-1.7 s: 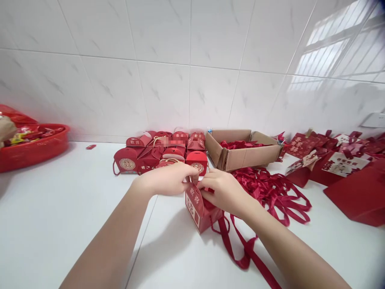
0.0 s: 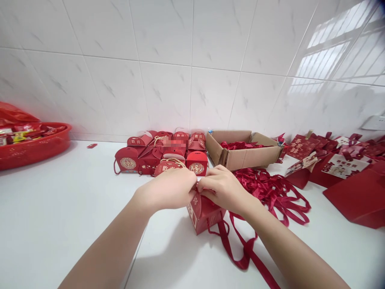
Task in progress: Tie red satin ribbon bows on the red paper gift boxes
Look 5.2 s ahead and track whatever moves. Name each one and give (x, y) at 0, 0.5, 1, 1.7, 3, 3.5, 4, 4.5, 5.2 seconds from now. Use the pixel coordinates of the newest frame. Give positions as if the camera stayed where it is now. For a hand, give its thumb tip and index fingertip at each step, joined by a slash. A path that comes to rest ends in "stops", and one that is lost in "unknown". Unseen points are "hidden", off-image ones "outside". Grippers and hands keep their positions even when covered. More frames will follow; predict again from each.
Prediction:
red paper gift box with cord handles: (205, 211) (207, 206) (207, 207) (207, 204) (206, 205) (207, 222) (207, 225) (208, 229) (208, 229)
red satin ribbon: (200, 192) (208, 190) (206, 191) (209, 187) (206, 186) (207, 202) (207, 206) (211, 212) (221, 219)
left hand: (191, 192)/(183, 198) (189, 177)/(183, 180) (179, 144)/(175, 148) (134, 122)/(134, 121) (156, 128)/(152, 111) (157, 126)/(148, 109) (176, 109)/(160, 78) (187, 106)/(178, 82) (188, 112)/(177, 90)
right hand: (202, 185)/(203, 193) (212, 185)/(212, 179) (232, 199)/(235, 198) (245, 170)/(246, 171) (253, 155)/(249, 156) (262, 151)/(255, 157) (244, 149)/(238, 159) (252, 139)/(241, 144) (273, 133)/(255, 137)

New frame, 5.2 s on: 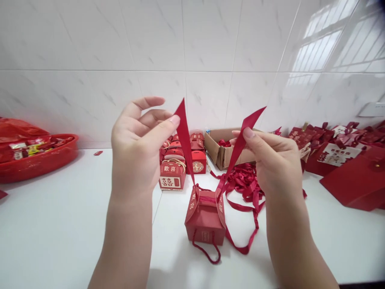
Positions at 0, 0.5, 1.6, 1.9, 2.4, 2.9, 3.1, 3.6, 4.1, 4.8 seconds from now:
red paper gift box with cord handles: (205, 217) (219, 219) (221, 220) (219, 221) (219, 221) (219, 221) (219, 221) (220, 222) (223, 226) (222, 222)
red satin ribbon: (207, 201) (222, 198) (228, 162) (229, 167) (219, 169) (223, 166) (224, 184) (220, 210) stops
left hand: (177, 120)/(167, 104) (203, 114)/(194, 97) (240, 130)/(219, 83) (227, 148)/(223, 156) (213, 158)/(221, 155) (211, 159)/(213, 139) (180, 175)/(181, 155) (144, 226)/(151, 217) (211, 214)/(211, 200) (217, 215)/(210, 199)
right hand: (247, 132)/(236, 135) (245, 130)/(233, 139) (250, 127)/(246, 130) (246, 148)/(241, 149) (229, 163)/(225, 173) (247, 153)/(241, 150) (269, 176)/(268, 177) (299, 216)/(307, 224) (245, 222)/(232, 191) (229, 225)/(218, 195)

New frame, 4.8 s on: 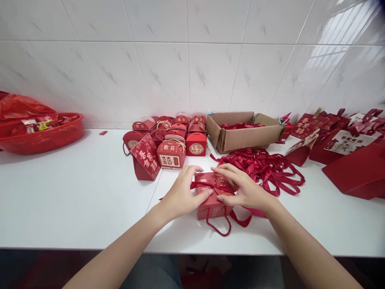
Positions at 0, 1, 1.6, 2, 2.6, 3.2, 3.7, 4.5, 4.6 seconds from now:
red paper gift box with cord handles: (214, 195) (215, 193) (216, 195) (211, 187) (215, 185) (208, 164) stops
red satin ribbon: (212, 187) (215, 182) (215, 182) (211, 176) (214, 172) (213, 145) (211, 146) (212, 149) (212, 149)
left hand: (209, 189)/(204, 175) (205, 175)/(193, 181) (204, 175)/(192, 182) (200, 169)/(189, 179) (201, 165)/(193, 178) (209, 125)/(205, 132) (214, 133)/(210, 136) (215, 136)/(212, 144) (214, 138)/(212, 141)
right hand: (220, 198)/(212, 172) (228, 188)/(231, 191) (227, 183)/(232, 190) (227, 179)/(230, 185) (227, 165)/(234, 178) (214, 142)/(208, 139) (211, 142)/(208, 139) (213, 148)/(211, 148) (214, 150)/(212, 148)

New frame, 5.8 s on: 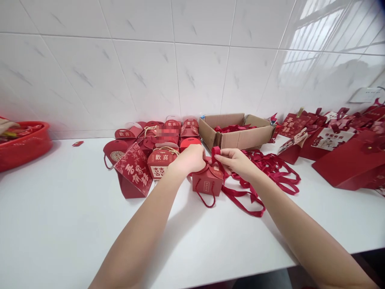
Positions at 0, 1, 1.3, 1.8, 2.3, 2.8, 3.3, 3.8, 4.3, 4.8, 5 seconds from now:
red satin ribbon: (214, 157) (206, 158) (207, 161) (207, 156) (209, 147) (205, 157) (206, 160) (207, 161) (205, 162) (205, 162) (203, 159)
left hand: (201, 165)/(206, 164) (206, 146)/(210, 133) (207, 150)/(203, 141) (208, 150)/(205, 151) (210, 136)/(210, 122) (208, 157)/(204, 158) (205, 161)/(199, 161) (206, 161)/(200, 161) (205, 162)/(203, 160) (202, 160)/(202, 160) (203, 159)/(199, 156)
right hand: (214, 157)/(214, 163) (205, 162)/(209, 170) (207, 160)/(213, 168) (207, 157)/(211, 167) (206, 158)/(213, 167) (206, 159)/(208, 164) (206, 157)/(210, 154) (208, 161)/(205, 158) (208, 163)/(206, 165) (207, 164)/(211, 172) (205, 162)/(204, 166)

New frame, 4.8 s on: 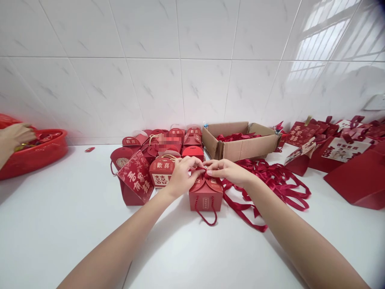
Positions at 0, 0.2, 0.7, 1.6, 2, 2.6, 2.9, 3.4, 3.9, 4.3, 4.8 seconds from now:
left hand: (202, 169)/(202, 169) (203, 168)/(200, 165) (205, 174)/(205, 174) (202, 171)/(205, 170) (198, 172)/(202, 169) (195, 170)/(199, 171) stops
right hand: (206, 173)/(210, 182) (205, 171)/(204, 176) (207, 171)/(205, 179) (206, 163)/(205, 164) (206, 169)/(206, 167) (218, 175)/(199, 178) (215, 173)/(203, 177) (218, 171)/(202, 176) (213, 168)/(207, 168) (212, 166)/(209, 165) (216, 162)/(214, 162)

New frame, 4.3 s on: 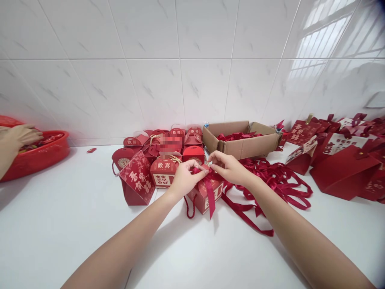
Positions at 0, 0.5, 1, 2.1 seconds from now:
left hand: (209, 170)/(197, 174) (210, 168)/(198, 173) (209, 168)/(199, 174) (202, 172)/(200, 175)
right hand: (213, 166)/(210, 165) (217, 161)/(214, 162) (206, 174)/(207, 176) (222, 162)/(225, 167)

